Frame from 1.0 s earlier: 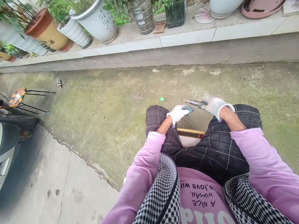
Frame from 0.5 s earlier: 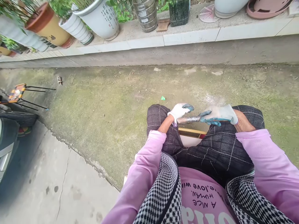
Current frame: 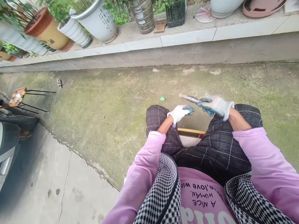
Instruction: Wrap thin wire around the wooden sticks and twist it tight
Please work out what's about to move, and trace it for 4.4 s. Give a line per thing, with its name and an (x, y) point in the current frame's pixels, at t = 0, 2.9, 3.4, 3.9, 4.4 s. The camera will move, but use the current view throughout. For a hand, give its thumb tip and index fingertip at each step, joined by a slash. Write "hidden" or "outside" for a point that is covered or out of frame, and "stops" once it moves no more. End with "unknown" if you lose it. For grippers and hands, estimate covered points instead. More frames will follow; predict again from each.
wooden stick wound with silver wire: (196, 101) (195, 105) (193, 118) (194, 117) (194, 116)
thin brown wooden stick: hidden hidden (190, 105) (178, 104) (181, 104)
right hand: (194, 105)/(198, 107) (193, 109)/(198, 111) (198, 122)/(202, 123) unknown

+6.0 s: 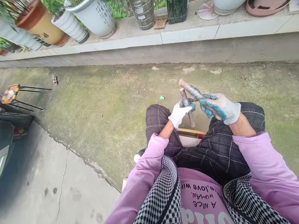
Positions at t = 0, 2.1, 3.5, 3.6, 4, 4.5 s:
wooden stick wound with silver wire: (198, 96) (289, 81) (195, 107) (197, 104) (193, 120) (196, 105)
thin brown wooden stick: (187, 107) (186, 87) (191, 96) (190, 95) (187, 98) (185, 97)
left hand: (194, 105)/(191, 101) (181, 82)/(180, 75) (191, 111)/(191, 112) (191, 110)/(192, 112) (190, 114)/(190, 114) (188, 111)/(191, 110)
right hand: (194, 101)/(199, 102) (287, 91)/(270, 96) (195, 112)/(201, 113) (195, 110)/(201, 112) (199, 126)/(204, 125) (196, 110)/(200, 111)

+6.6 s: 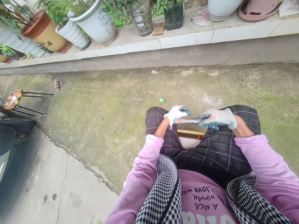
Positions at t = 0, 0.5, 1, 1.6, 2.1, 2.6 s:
wooden stick wound with silver wire: (192, 121) (198, 103) (193, 113) (199, 103) (192, 122) (197, 105)
right hand: (198, 127)/(201, 126) (197, 107)/(199, 110) (197, 120)/(198, 119) (197, 107)/(201, 108) (196, 125)/(201, 124) (194, 109)/(199, 111)

